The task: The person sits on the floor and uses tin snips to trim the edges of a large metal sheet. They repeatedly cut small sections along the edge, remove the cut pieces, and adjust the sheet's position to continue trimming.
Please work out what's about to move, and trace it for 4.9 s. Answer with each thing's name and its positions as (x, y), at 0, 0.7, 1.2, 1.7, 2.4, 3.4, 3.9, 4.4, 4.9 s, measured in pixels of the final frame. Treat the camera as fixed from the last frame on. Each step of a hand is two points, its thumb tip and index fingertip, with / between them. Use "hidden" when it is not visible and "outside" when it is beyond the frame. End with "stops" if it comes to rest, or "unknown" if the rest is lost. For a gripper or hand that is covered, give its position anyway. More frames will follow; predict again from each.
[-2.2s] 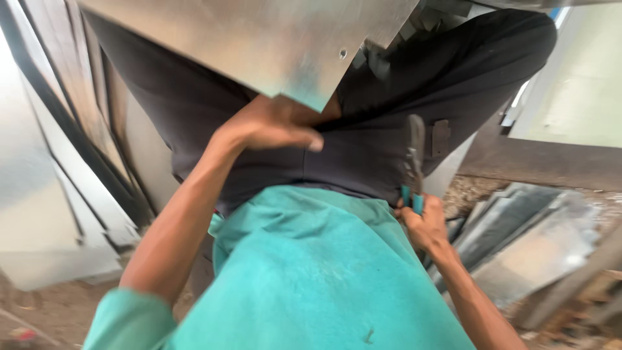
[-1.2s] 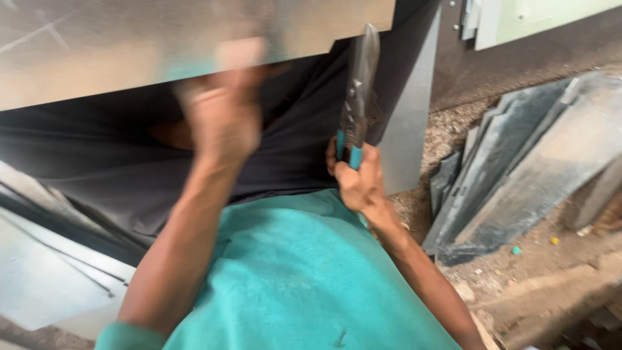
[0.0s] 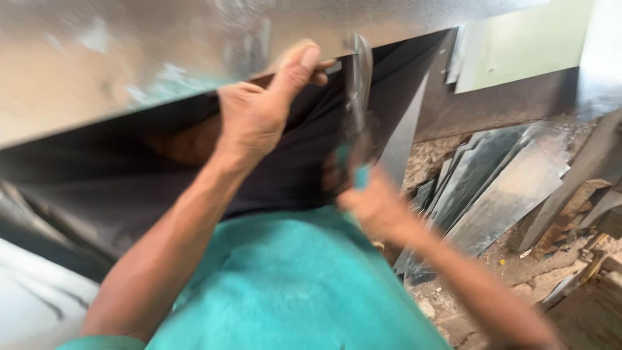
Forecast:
large metal sheet: (204, 49) (194, 49) (206, 19) (196, 5) (45, 86) (88, 89) (39, 100) (52, 40) outside
tin snips with teal handles: (357, 117) (390, 104) (372, 134) (368, 142) (212, 124) (281, 111) (333, 93) (325, 169) (314, 203)
left hand: (304, 66)/(306, 51) (345, 33)/(351, 32) (367, 61)/(365, 28) outside (104, 120)/(115, 98) (250, 78)/(248, 59) (213, 23)/(228, 28) (284, 63)/(255, 25) outside
right hand: (339, 196)/(327, 166) (406, 160)/(415, 149) (360, 185)/(358, 177) (359, 184)/(356, 177) (311, 156)/(285, 136) (280, 187)/(276, 179) (378, 139)/(386, 119) (365, 201)/(377, 172) outside

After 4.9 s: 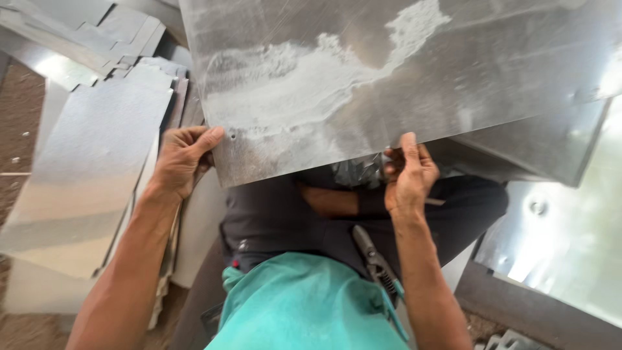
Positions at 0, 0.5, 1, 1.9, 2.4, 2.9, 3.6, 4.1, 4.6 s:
large metal sheet: (379, 73) (328, 122) (351, 127) (360, 152) (361, 153) (356, 171) (392, 171) (387, 182) (394, 186)
tin snips with teal handles: (377, 264) (377, 264) (377, 264) (377, 264) (377, 264) (377, 264) (400, 325) (410, 276) (421, 272)
small dark notched marking gauge: (445, 247) (445, 247) (445, 247) (454, 205) (458, 181) (437, 207) (412, 238) stops
left hand: (217, 131)/(215, 146) (191, 221)/(186, 232) (353, 196)/(349, 206) (397, 194)/(392, 200) (394, 198)/(395, 206) (398, 199)/(388, 209) (419, 208)/(419, 211) (426, 228)/(424, 221) (448, 223)/(445, 224)
right hand: (410, 134)/(400, 141) (380, 196)/(375, 212) (437, 236)/(452, 239) (385, 234)/(385, 222) (460, 179)/(466, 171) (424, 226)/(418, 219) (399, 340)/(401, 329) (393, 315)/(383, 293) (395, 314)/(387, 304)

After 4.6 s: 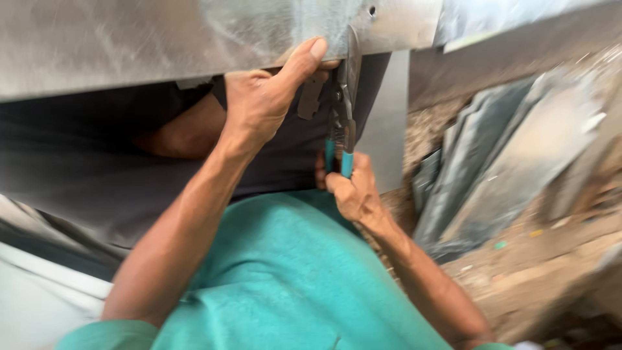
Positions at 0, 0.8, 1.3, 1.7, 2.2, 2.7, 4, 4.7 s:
large metal sheet: (204, 39) (27, 33) (31, 34) (56, 40) (25, 35) outside outside (154, 18)
tin snips with teal handles: (344, 109) (159, 169) (175, 157) (124, 158) (112, 140) (311, 131) (82, 133) (330, 116)
narrow metal offcut strip: hidden hidden hidden (110, 144) (68, 167) (111, 168) hidden hidden
left hand: (323, 42)/(326, 39) (92, 157)/(103, 149) (107, 157)/(121, 156) (125, 164)/(132, 166) (101, 183)/(85, 176) (103, 135)/(83, 123) outside (267, 57)/(270, 48)
right hand: (335, 182)/(323, 174) (277, 182)/(253, 158) (276, 166)/(269, 161) (242, 173)/(237, 162) (236, 152)/(238, 150) (361, 152)/(352, 155) (191, 103)/(194, 99) (326, 193)/(306, 161)

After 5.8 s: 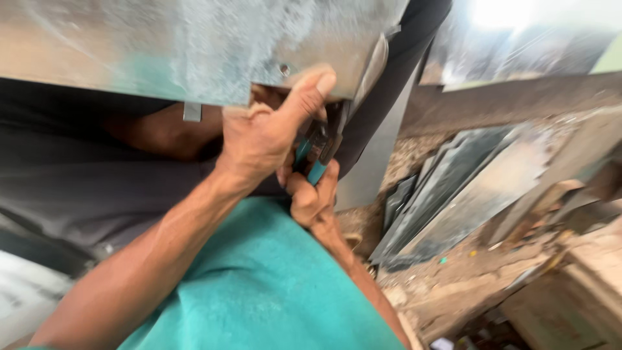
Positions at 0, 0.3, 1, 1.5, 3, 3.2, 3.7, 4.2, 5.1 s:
large metal sheet: (204, 47) (117, 38) (142, 33) (84, 17) (336, 31) (336, 31) (336, 31) (336, 31) outside
tin snips with teal handles: (335, 126) (240, 135) (229, 156) outside stops
left hand: (322, 87)/(324, 82) (127, 125)/(137, 119) (133, 130)/(117, 113) (164, 122)/(131, 65) (338, 248)/(352, 234) outside unknown
right hand: (298, 178)/(290, 176) (307, 176)/(302, 167) (322, 162)/(319, 158) (214, 132)/(224, 79) (265, 167)/(256, 159) (295, 160)/(287, 153) (384, 191)/(379, 181) (362, 181)/(360, 166) (278, 137)/(275, 148)

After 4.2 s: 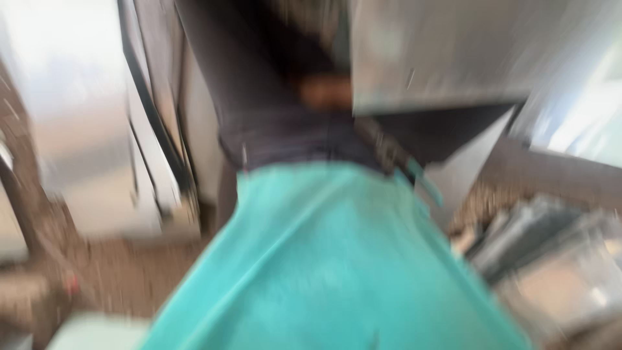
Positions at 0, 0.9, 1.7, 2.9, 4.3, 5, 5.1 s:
large metal sheet: (466, 53) outside outside outside (347, 5) outside (324, 36)
tin snips with teal handles: (397, 158) (397, 158) (397, 158) (397, 158) (397, 158) (443, 179) (443, 160)
small dark notched marking gauge: hidden hidden hidden (548, 89) (555, 88) (473, 127) (457, 134)
left hand: outside outside (373, 107)/(354, 139) (443, 19)/outside (441, 23)/outside (350, 63)/(354, 65) (263, 80)/(271, 75)
right hand: (458, 175)/(456, 168) (405, 115)/(399, 124) (516, 234)/(517, 230) (523, 102)/(535, 96) (564, 76)/(580, 68) (418, 184)/(420, 180) (453, 194)/(451, 187)

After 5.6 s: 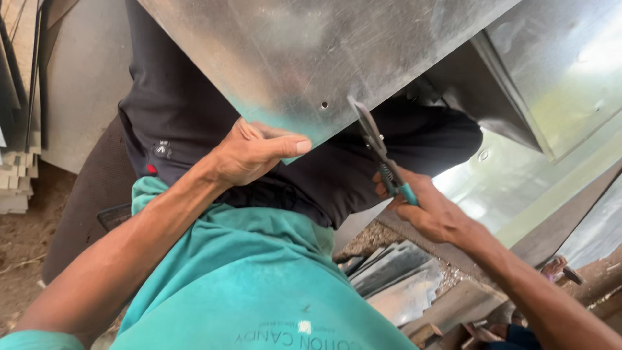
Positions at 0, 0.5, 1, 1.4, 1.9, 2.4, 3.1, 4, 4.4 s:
large metal sheet: (311, 58) (278, 51) (355, 64) (349, 76) (343, 71) (333, 76) (359, 57) (334, 61) (368, 88)
tin snips with teal handles: (381, 156) (374, 148) (369, 187) (362, 187) (381, 180) (385, 176) (382, 165) (384, 214) (371, 174)
left hand: (298, 147)/(303, 144) (273, 106)/(280, 100) (396, 135)/(389, 128) (389, 139)/(380, 135) (383, 147)/(374, 149) (380, 156)/(374, 152) (402, 133)/(397, 128) (353, 112)/(345, 110) (336, 143)/(330, 108)
right hand: (403, 212)/(380, 182) (385, 201)/(378, 191) (326, 234)/(323, 197) (321, 224)/(318, 199) (338, 208)/(333, 191) (342, 195)/(336, 187) (327, 195)/(328, 166) (370, 253)/(363, 222) (404, 225)/(381, 194)

